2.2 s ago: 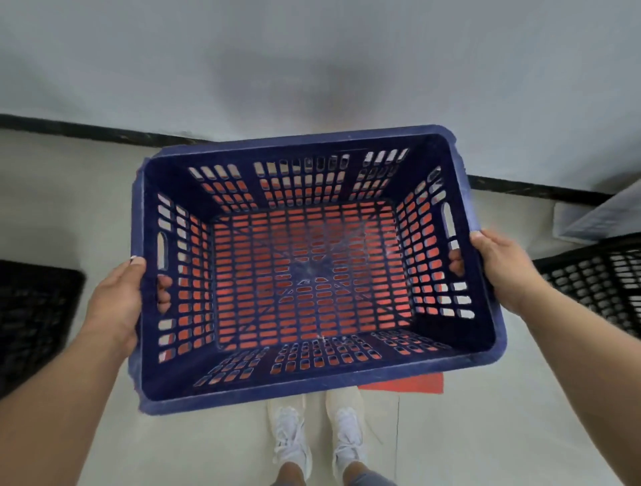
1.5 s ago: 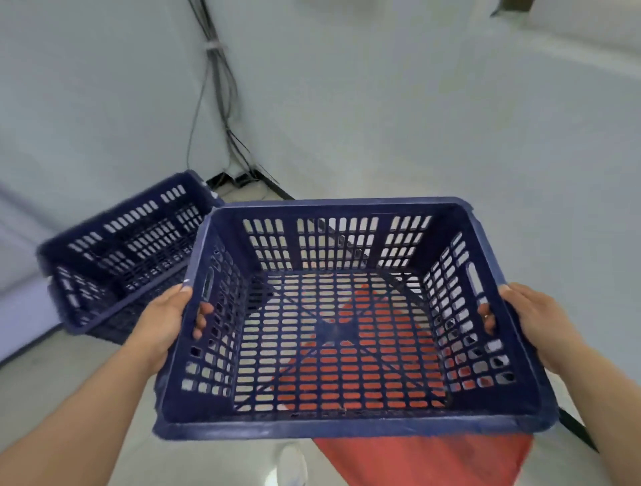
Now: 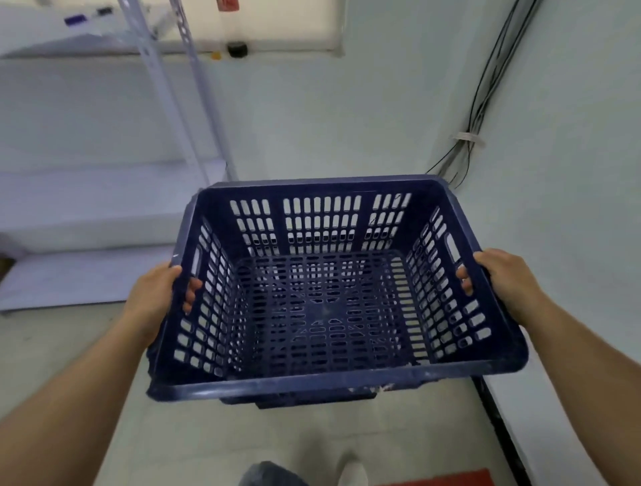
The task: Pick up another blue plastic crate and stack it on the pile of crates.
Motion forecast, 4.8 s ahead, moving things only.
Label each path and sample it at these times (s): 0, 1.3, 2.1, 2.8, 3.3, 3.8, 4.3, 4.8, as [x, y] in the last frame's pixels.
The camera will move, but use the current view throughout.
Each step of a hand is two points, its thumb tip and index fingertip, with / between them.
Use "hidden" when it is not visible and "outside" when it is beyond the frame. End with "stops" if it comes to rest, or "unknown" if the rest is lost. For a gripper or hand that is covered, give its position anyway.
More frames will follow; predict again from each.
blue plastic crate: [329, 296] [319, 275] [316, 284] [315, 280] stops
left hand: [178, 270]/[195, 277] [198, 250]/[211, 257] [192, 255]/[205, 260] [194, 251]/[207, 259] [196, 253]/[205, 261] [195, 252]/[202, 258] [244, 239]/[230, 226] [309, 264]/[312, 253]
right hand: [476, 254]/[464, 269] [428, 232]/[420, 244] [428, 241]/[419, 253] [426, 235]/[418, 247] [424, 237]/[418, 248] [426, 235]/[423, 247] [380, 236]/[396, 215] [421, 281]/[417, 288]

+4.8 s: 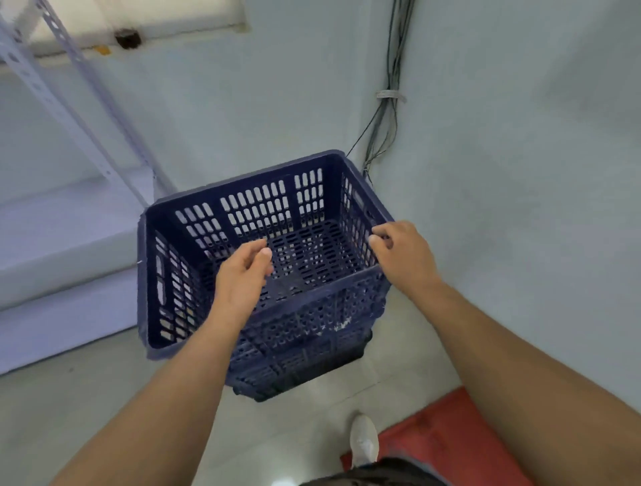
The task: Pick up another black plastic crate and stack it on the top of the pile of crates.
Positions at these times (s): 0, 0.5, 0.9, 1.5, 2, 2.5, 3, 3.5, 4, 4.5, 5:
left hand: [264, 248]/[264, 237] [401, 349]/[395, 315] outside unknown
right hand: [371, 235]/[369, 242] [585, 428]/[584, 402] outside unknown

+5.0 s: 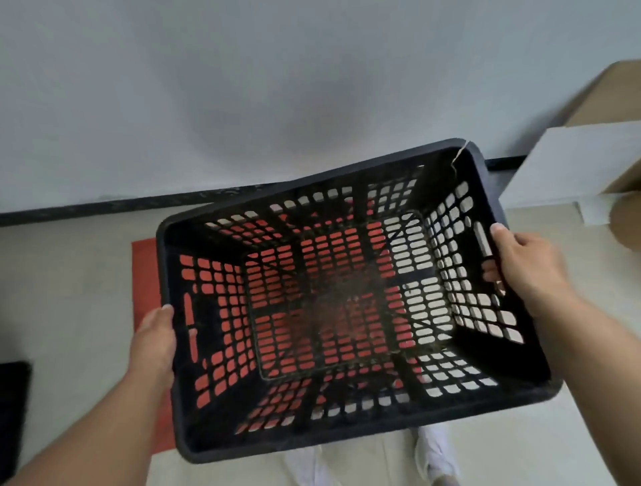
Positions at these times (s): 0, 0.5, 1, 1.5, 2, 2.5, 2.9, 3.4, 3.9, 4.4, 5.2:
black plastic crate: [346, 301] [284, 305] [282, 300] [268, 298] [91, 371] hidden hidden hidden hidden hidden hidden
left hand: [165, 303]/[178, 304] [139, 320]/[154, 315] [138, 323]/[159, 321] [96, 344]/[120, 342] outside unknown
right hand: [492, 223]/[482, 246] [394, 252]/[388, 260] [401, 265]/[389, 270] [396, 241]/[383, 251] [269, 120]/[267, 171] unknown

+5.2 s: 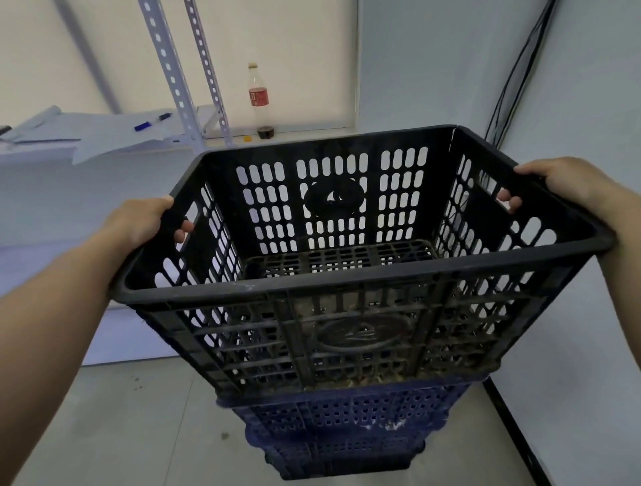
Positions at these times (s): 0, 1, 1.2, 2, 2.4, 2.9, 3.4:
black plastic crate: [349, 269] [344, 279] [346, 278] [343, 277] [344, 278] [343, 282] [340, 273]
left hand: [172, 201]/[189, 223] [169, 200]/[188, 230] [172, 202]/[185, 225] [192, 217]/[176, 184] [185, 207]/[183, 208] [171, 213]/[181, 211] [172, 213]/[179, 208]
right hand: [517, 167]/[503, 187] [516, 167]/[502, 200] [519, 170]/[507, 198] [510, 193]/[495, 163] [510, 179]/[496, 163] [521, 181]/[493, 172] [530, 181]/[499, 177]

